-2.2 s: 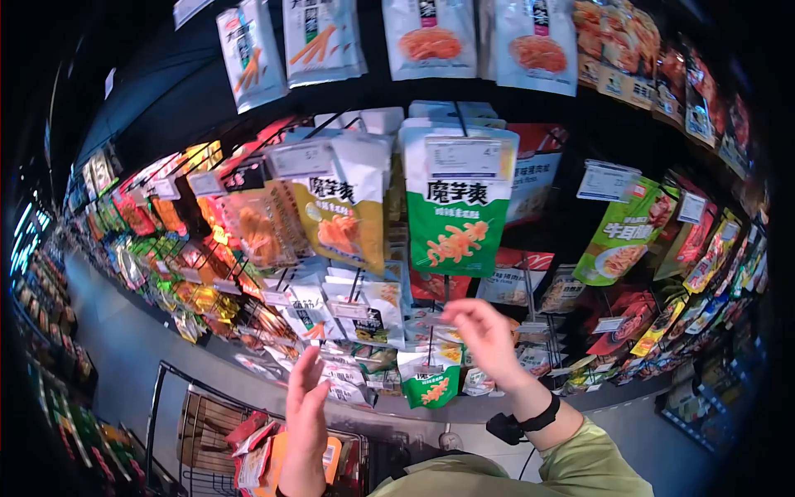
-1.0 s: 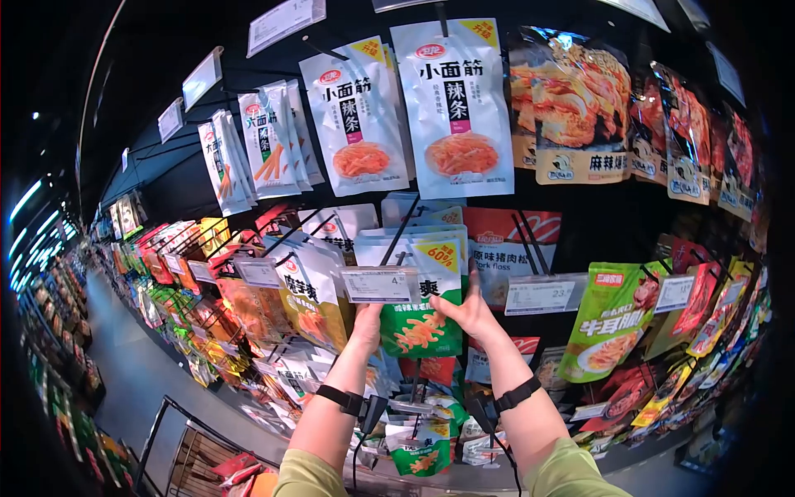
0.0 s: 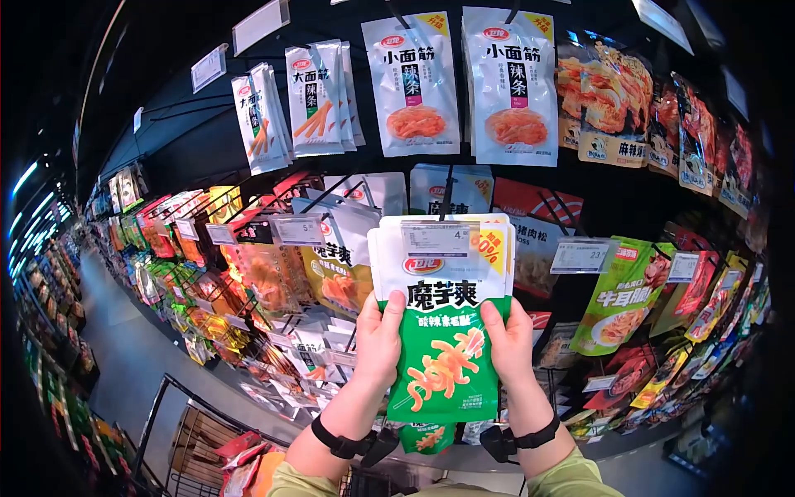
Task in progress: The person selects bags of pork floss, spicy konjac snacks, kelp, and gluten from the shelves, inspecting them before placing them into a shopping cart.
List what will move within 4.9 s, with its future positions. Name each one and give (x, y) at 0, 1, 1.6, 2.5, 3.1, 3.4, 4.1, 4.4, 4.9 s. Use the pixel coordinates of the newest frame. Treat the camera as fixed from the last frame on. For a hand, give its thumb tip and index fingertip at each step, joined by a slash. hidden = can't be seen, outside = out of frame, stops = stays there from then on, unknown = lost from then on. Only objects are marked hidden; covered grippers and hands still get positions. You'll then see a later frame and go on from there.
stack of green konjac snack bags: (441, 323) (271, 456) outside outside (230, 494) (233, 492) (242, 495) outside outside
green konjac snack bag: hidden hidden hidden hidden hidden hidden outside (235, 491) (239, 479)
left hand: (397, 292)/(406, 286) (233, 441)/(241, 433) outside outside outside outside outside outside outside
right hand: (485, 304)/(480, 301) (294, 423)/(290, 419) (226, 493)/(225, 487) (248, 479)/(249, 481) (229, 465)/(229, 468) (233, 464)/(235, 467) (238, 468)/(237, 466) (245, 456)/(242, 463) (247, 462)/(248, 463)

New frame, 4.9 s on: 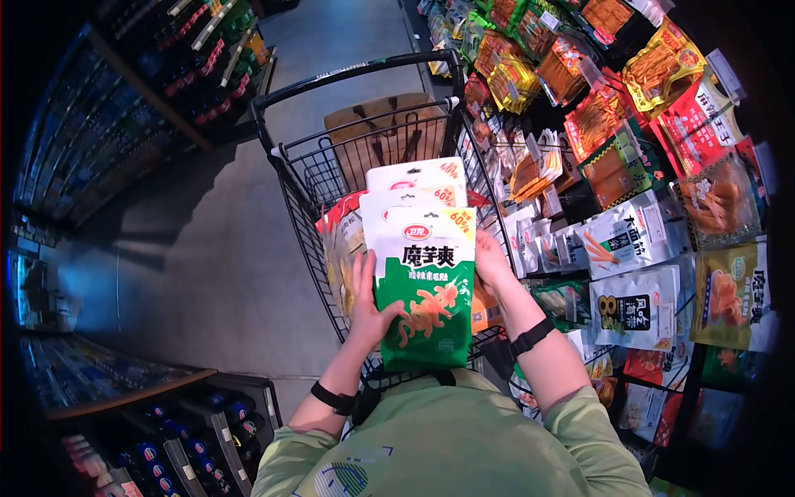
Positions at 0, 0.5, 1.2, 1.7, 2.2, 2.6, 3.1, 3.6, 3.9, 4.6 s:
stack of green konjac snack bags: (424, 286) (417, 276) (422, 380) (422, 380) (422, 380) (422, 380) (412, 278) (403, 272) (399, 270) (374, 266)
green konjac snack bag: (420, 236) (521, 181) (448, 246) (460, 249) (451, 246) (491, 215) (496, 206) (491, 257) (471, 270) (403, 268)
left hand: (399, 302)/(373, 253) (388, 281)/(391, 254) (408, 313)/(419, 282) unknown
right hand: (462, 237)/(456, 236) (572, 193)/(564, 203) (545, 286)/(587, 239) (523, 329)/(517, 293) (513, 327)/(510, 285) (455, 333)/(491, 259) (527, 240)/(533, 205) (518, 281)/(515, 248) (480, 303)/(478, 266) (397, 299)/(384, 283)

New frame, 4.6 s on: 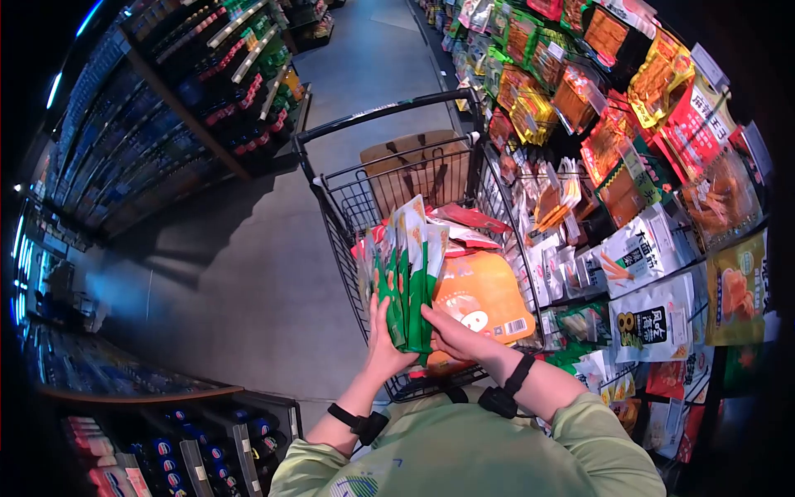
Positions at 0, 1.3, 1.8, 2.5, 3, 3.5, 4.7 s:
stack of green konjac snack bags: (402, 280) (391, 246) (405, 214) (409, 220) stops
green konjac snack bag: (429, 283) (395, 277) hidden hidden hidden hidden hidden
bunch of white kelp snack bags: (653, 323) (653, 323) (653, 323) (653, 323) (653, 323) (656, 324) (639, 345)
left hand: (424, 346)/(381, 297) (389, 305)/(382, 286) (436, 256)/(418, 229) (587, 349)/(602, 320) (641, 326)/(659, 298) (658, 311)/(666, 273) (661, 300)/(657, 299)
right hand: (422, 309)/(412, 297) (440, 310)/(441, 285) (562, 336)/(563, 319) (612, 398)/(629, 386) (669, 349)/(695, 359) (675, 346)/(692, 338) (671, 352)/(668, 344)

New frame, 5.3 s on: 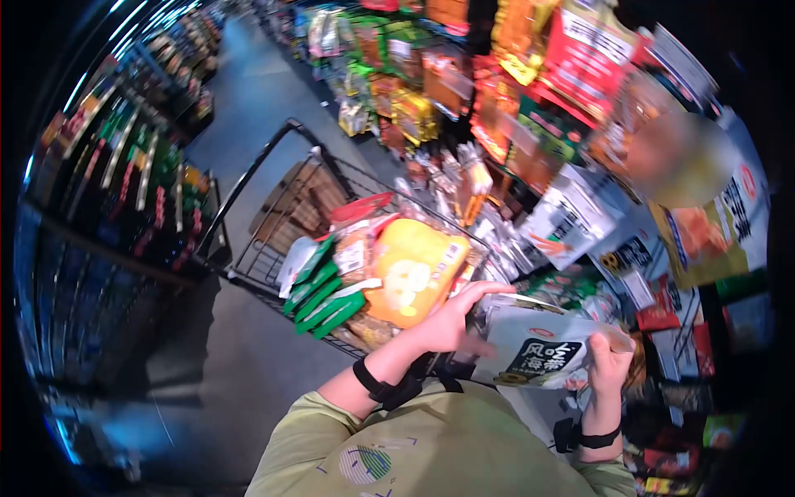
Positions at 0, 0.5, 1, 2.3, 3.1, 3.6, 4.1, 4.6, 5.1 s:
bunch of white kelp snack bags: (544, 348) (325, 239) (338, 248) (310, 186) stops
stack of white kelp snack bags: (627, 255) (627, 255) (627, 255) (627, 255) (627, 255) (627, 255) (622, 264) (616, 272) (580, 330)
left hand: (488, 351)/(510, 290) (276, 276)/(261, 248) (325, 291)/(320, 263) (299, 267)/(277, 233) (371, 273)/(373, 250) (576, 303)/(590, 284) (634, 245)/(631, 206) (632, 246)/(633, 209) (599, 297)/(600, 290)
right hand: (593, 337)/(589, 328) (273, 218)/(258, 211) (366, 244)/(357, 230) (381, 280)/(398, 274) (469, 309)/(466, 305) (640, 303)/(649, 295) (663, 267)/(682, 267) (659, 279)/(661, 272) (635, 329)/(637, 321)

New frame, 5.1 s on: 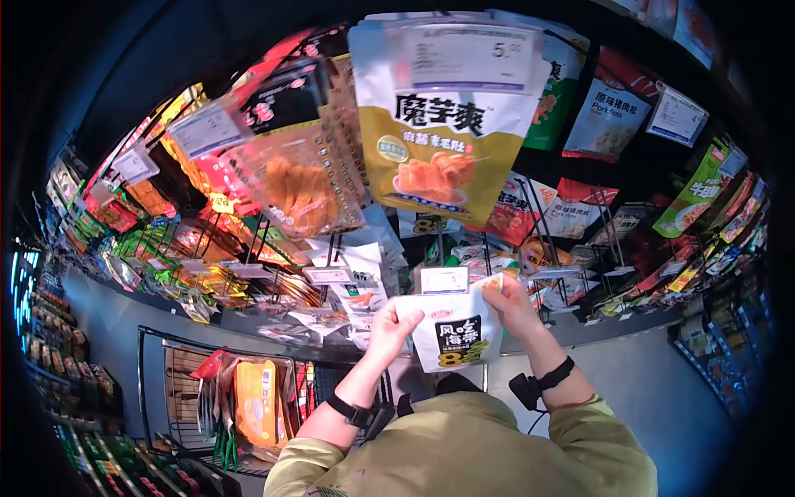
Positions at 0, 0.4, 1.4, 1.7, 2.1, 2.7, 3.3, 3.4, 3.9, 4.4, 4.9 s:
stack of white kelp snack bags: (450, 331) (381, 381) (214, 449) (241, 446) (252, 441) (254, 441) (252, 441) (252, 441) (255, 442) (254, 441) (261, 438)
white kelp snack bag: hidden hidden (202, 443) (229, 440) (242, 435) (244, 435) (243, 435) (243, 435) (250, 431) (253, 413) (262, 407)
left hand: (421, 313)/(418, 305) (335, 379)/(326, 372) (234, 467)/(231, 458) (239, 461)/(239, 453) (251, 458)/(246, 448) (253, 458)/(248, 447) (254, 459)/(248, 447) (253, 460)/(248, 447) (259, 461)/(250, 449) (251, 461)/(249, 449) (252, 459)/(250, 448)
right hand: (482, 293)/(479, 283) (414, 383)/(400, 366) (218, 485)/(209, 473) (253, 442)/(243, 414) (268, 443)/(261, 427) (273, 446)/(262, 433) (273, 446)/(261, 434) (273, 446)/(261, 434) (266, 439)/(262, 427) (269, 426)/(265, 414) (277, 417)/(272, 404)

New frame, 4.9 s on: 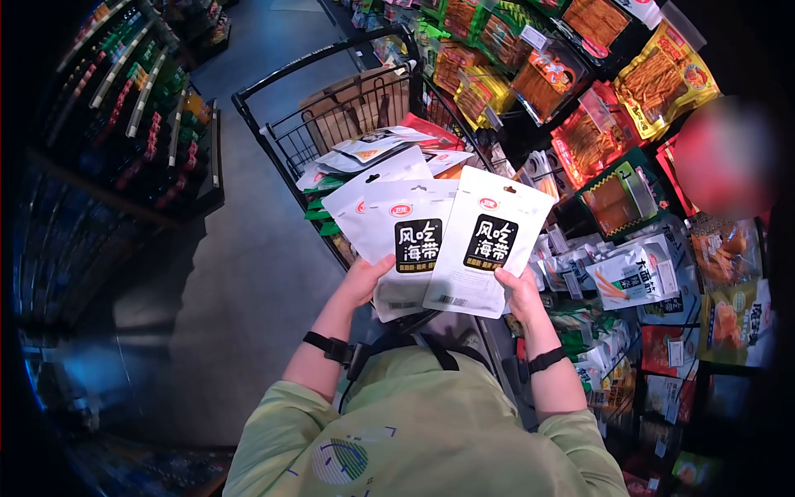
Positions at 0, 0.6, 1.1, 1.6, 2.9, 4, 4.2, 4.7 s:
stack of white kelp snack bags: (397, 242) (394, 242) (386, 238) (378, 234) (387, 228) (339, 177) (326, 138) (347, 148)
white kelp snack bag: (489, 244) (484, 243) (485, 243) (452, 258) (520, 259) hidden hidden hidden
right hand: (498, 271)/(498, 253) (495, 270)/(494, 253) (495, 271)/(494, 254) (469, 280)/(468, 262) (523, 269)/(517, 244) (462, 247)/(453, 221) (443, 225)/(452, 183) (395, 181)/(390, 140)

